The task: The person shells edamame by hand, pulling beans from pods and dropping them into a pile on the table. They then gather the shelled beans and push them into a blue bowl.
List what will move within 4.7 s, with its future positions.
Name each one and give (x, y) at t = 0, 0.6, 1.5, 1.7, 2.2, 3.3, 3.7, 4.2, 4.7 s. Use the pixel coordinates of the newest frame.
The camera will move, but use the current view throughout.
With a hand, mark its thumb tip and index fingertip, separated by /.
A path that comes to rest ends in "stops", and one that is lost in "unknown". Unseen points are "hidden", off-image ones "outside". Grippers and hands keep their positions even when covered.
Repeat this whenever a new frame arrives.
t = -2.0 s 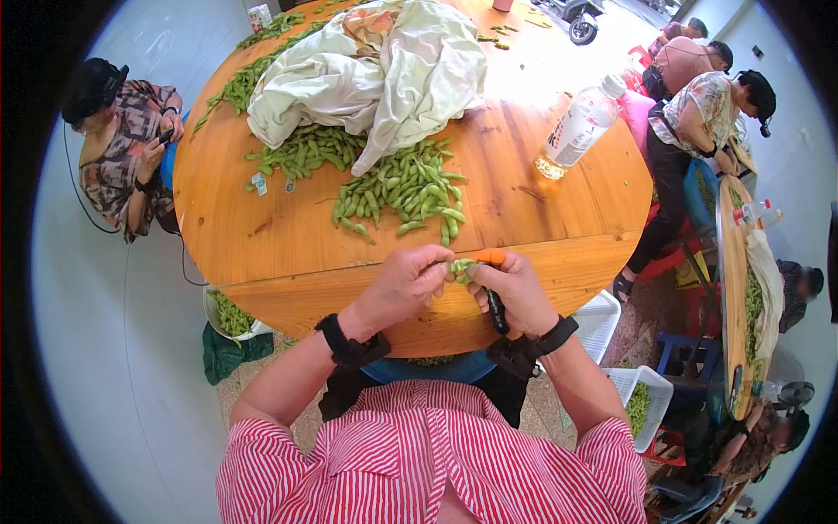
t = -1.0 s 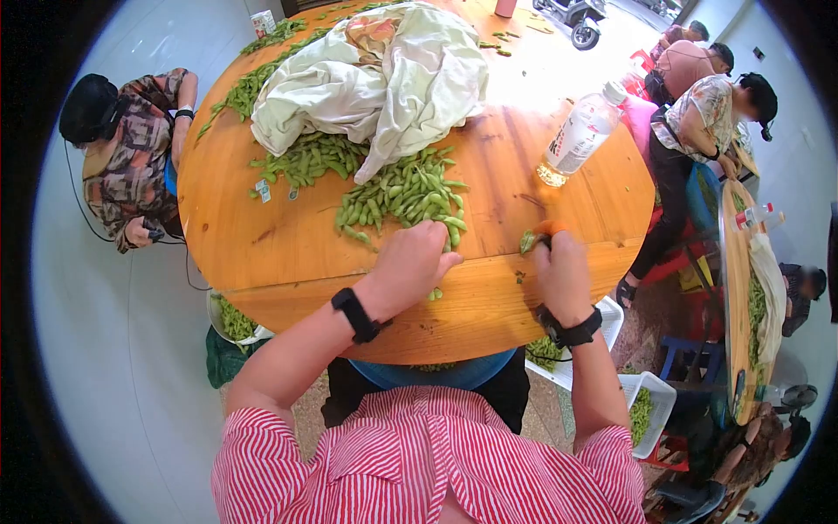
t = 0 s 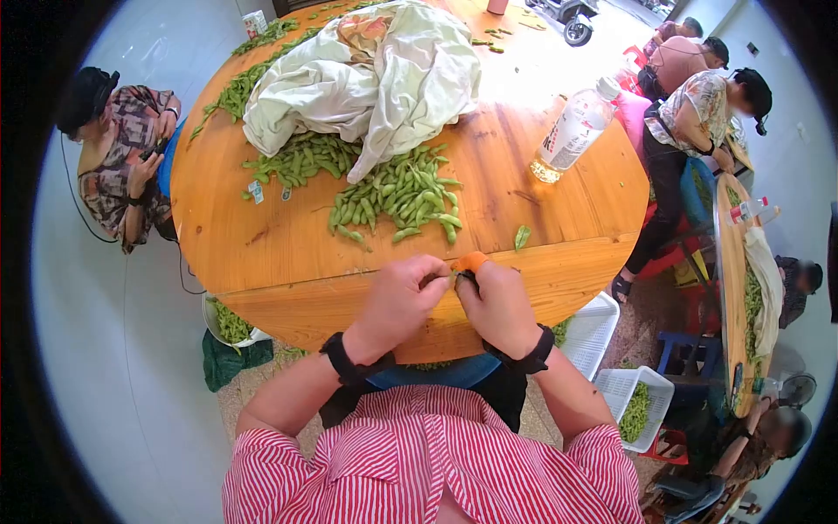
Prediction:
green edamame pod: (452, 274) (456, 274) (449, 258) (447, 265) (444, 273) (434, 275) (430, 278) (436, 277) (439, 277)
left hand: (444, 279)/(445, 277) (447, 275)/(446, 274) (440, 265)/(443, 261) (437, 272)/(443, 265) (437, 277)/(436, 266) (427, 267)/(432, 275) (424, 261)/(431, 277) (430, 270)/(435, 261) (432, 274)/(438, 260)
right hand: (461, 280)/(459, 265) (468, 276)/(465, 272) (462, 270)/(457, 267) (460, 270)/(455, 270) (458, 271)/(456, 261) (448, 275)/(443, 278) (437, 275)/(438, 266) (443, 271)/(445, 264) (447, 268)/(450, 266)

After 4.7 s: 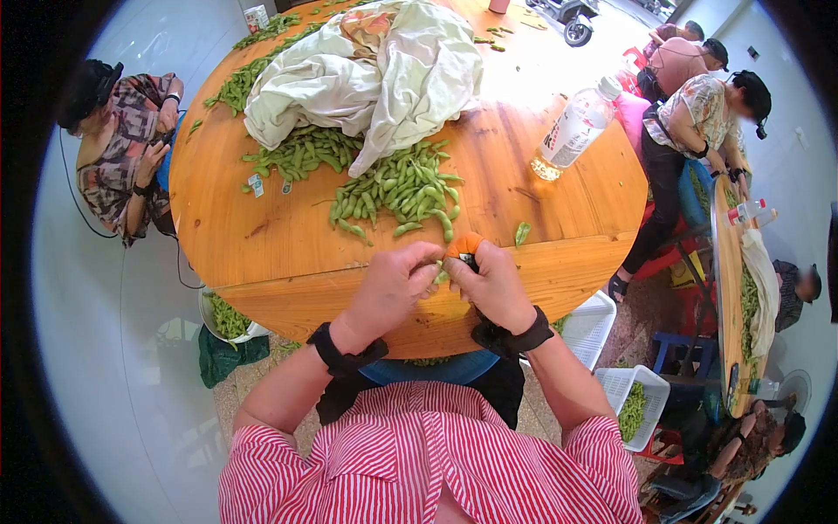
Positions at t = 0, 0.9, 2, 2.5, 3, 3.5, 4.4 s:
small black-handled knife: (467, 262) (526, 229) (479, 291) (481, 299) (472, 268) (470, 299) (470, 307)
green edamame pod: (440, 272) (508, 246) stops
green edamame pod: hidden hidden (454, 254) (451, 258) (451, 265) (444, 264) (429, 266)
left hand: (434, 268)/(439, 255) (436, 231)/(445, 221) (444, 270)/(442, 261) (442, 273)/(438, 264) (447, 278)/(439, 268) (432, 273)/(430, 271) (422, 253)/(428, 270)
right hand: (449, 264)/(452, 261) (522, 235)/(531, 221) (464, 268)/(455, 270) (461, 267)/(451, 269) (462, 267)/(459, 265) (451, 271)/(450, 277) (439, 272)/(438, 283)

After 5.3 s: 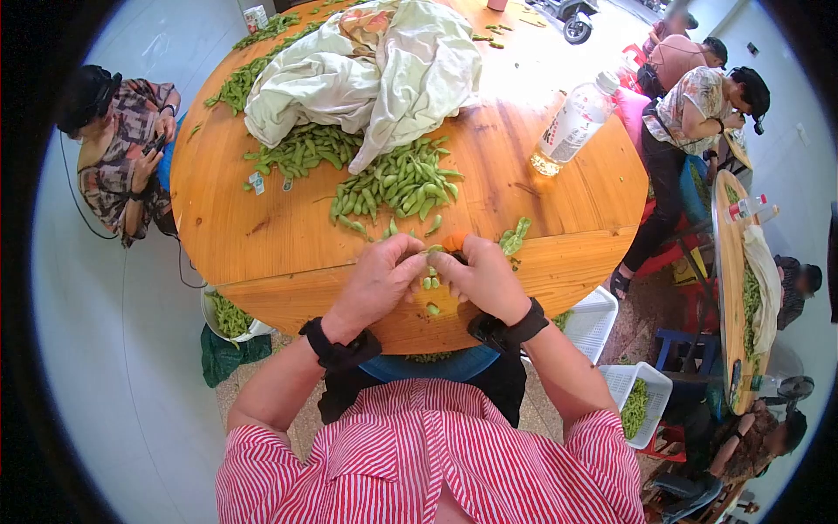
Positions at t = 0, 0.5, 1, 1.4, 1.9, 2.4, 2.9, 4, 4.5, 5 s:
small black-handled knife: (458, 259) (474, 295) (496, 251) (550, 228) (488, 259) (473, 266) (524, 231) hidden (466, 271) (460, 268)
green edamame pod: (433, 253) (440, 257) (465, 250) (502, 235) stops
small green edamame pod: (435, 224) (435, 224) (435, 224) (435, 224) (439, 245) (445, 271) (491, 222) stops
green edamame pod: hidden hidden hidden hidden hidden hidden (397, 236) (439, 267) stops
left hand: (425, 256)/(427, 260) (434, 262)/(439, 262) (424, 266)/(428, 253) (428, 241)/(425, 228) (438, 234)/(435, 230) (434, 273)/(436, 260) (389, 237)/(393, 225) (434, 276)/(430, 268) (435, 274)/(427, 267) (430, 267)/(427, 265)
right hand: (437, 260)/(453, 262) (443, 255)/(442, 264) (469, 248)/(468, 252) (544, 230)/(548, 225) (483, 259)/(479, 248) (459, 265)/(462, 262) (520, 235)/(522, 234) (451, 270)/(455, 269) stops

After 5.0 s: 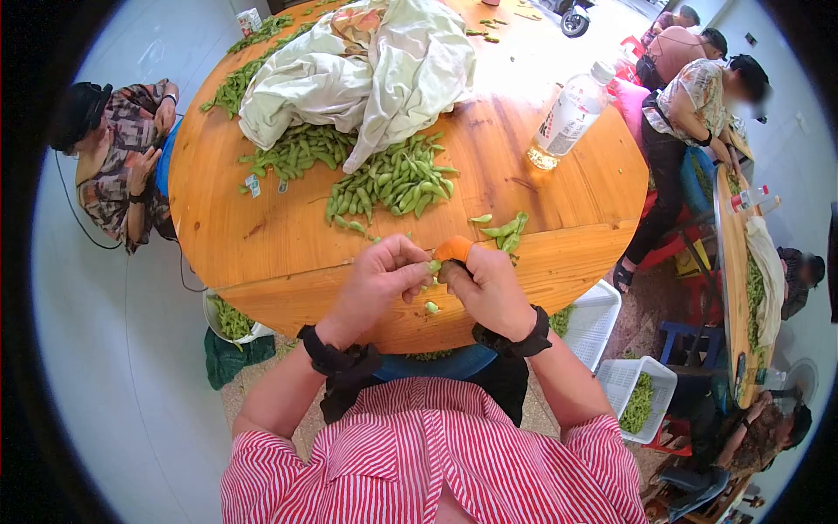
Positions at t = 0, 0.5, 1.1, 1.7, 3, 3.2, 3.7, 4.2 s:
green edamame pod: (406, 239) (406, 239) (406, 239) (406, 239) (433, 264) (435, 267) (435, 273) (442, 265)

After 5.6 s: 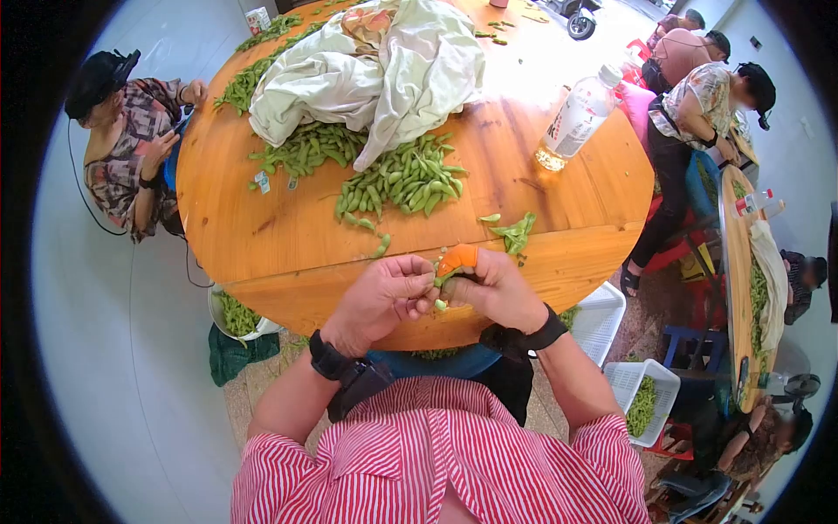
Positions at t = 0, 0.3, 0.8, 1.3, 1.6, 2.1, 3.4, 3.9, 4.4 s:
small black-handled knife: (465, 278) (467, 319) (458, 274) (452, 273) (452, 275) (468, 255) hidden (476, 279) (464, 286)
green edamame pod: (445, 276) (440, 274) (428, 266) (424, 273) (428, 268) hidden (495, 260) stops
left hand: (427, 274)/(432, 275) (429, 277)/(422, 276) (415, 265)/(424, 273) (413, 262)/(422, 275) (418, 266)/(425, 271) (424, 269)/(423, 266) (419, 272)/(413, 264) (413, 269)/(411, 265) (427, 284)/(424, 281)
right hand: (445, 284)/(442, 280) (437, 284)/(430, 277) (432, 279)/(437, 273) (433, 278)/(435, 266) (437, 275)/(438, 268) (458, 257)/(461, 249) (508, 256)/(503, 242) (473, 283)/(469, 267) (454, 286)/(453, 268)

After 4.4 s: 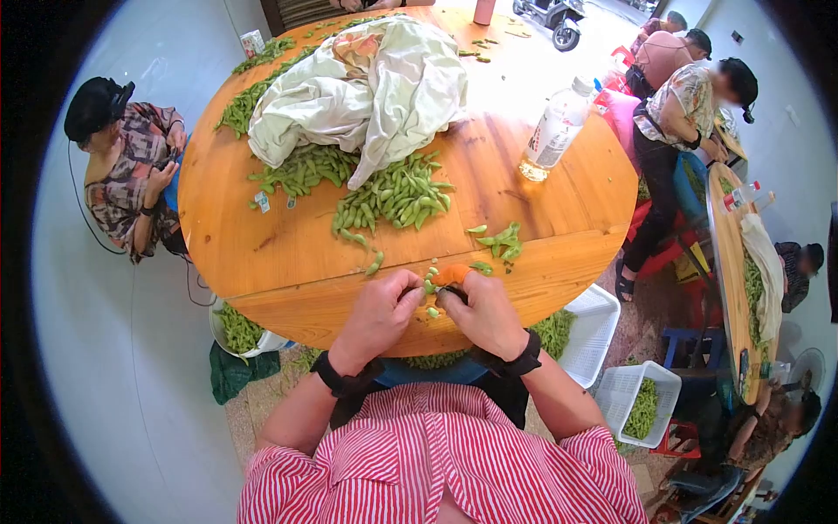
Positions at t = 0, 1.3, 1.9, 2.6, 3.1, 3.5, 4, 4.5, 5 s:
small black-handled knife: (454, 293) (466, 290) (471, 286) (472, 287) (453, 294) stops
green edamame pod: (429, 288) (440, 292) (446, 290) hidden hidden hidden hidden hidden hidden
green edamame pod: (376, 263) (376, 263) (376, 263) (403, 270) (429, 286) (428, 299) stops
left hand: (419, 292)/(416, 290) (429, 294)/(432, 295) (430, 298)/(427, 288) (399, 282)/(394, 275) (426, 298)/(422, 293) (424, 302)/(417, 296) (423, 307)/(418, 301) (425, 299)/(418, 294) (420, 284)/(425, 301)
right hand: (444, 293)/(443, 277) (449, 297)/(447, 291) (462, 289)/(464, 279) (463, 288)/(461, 275) (438, 296)/(429, 295) (440, 294)/(440, 291) (439, 299)/(437, 294) (442, 298)/(441, 304) (434, 298)/(431, 306)

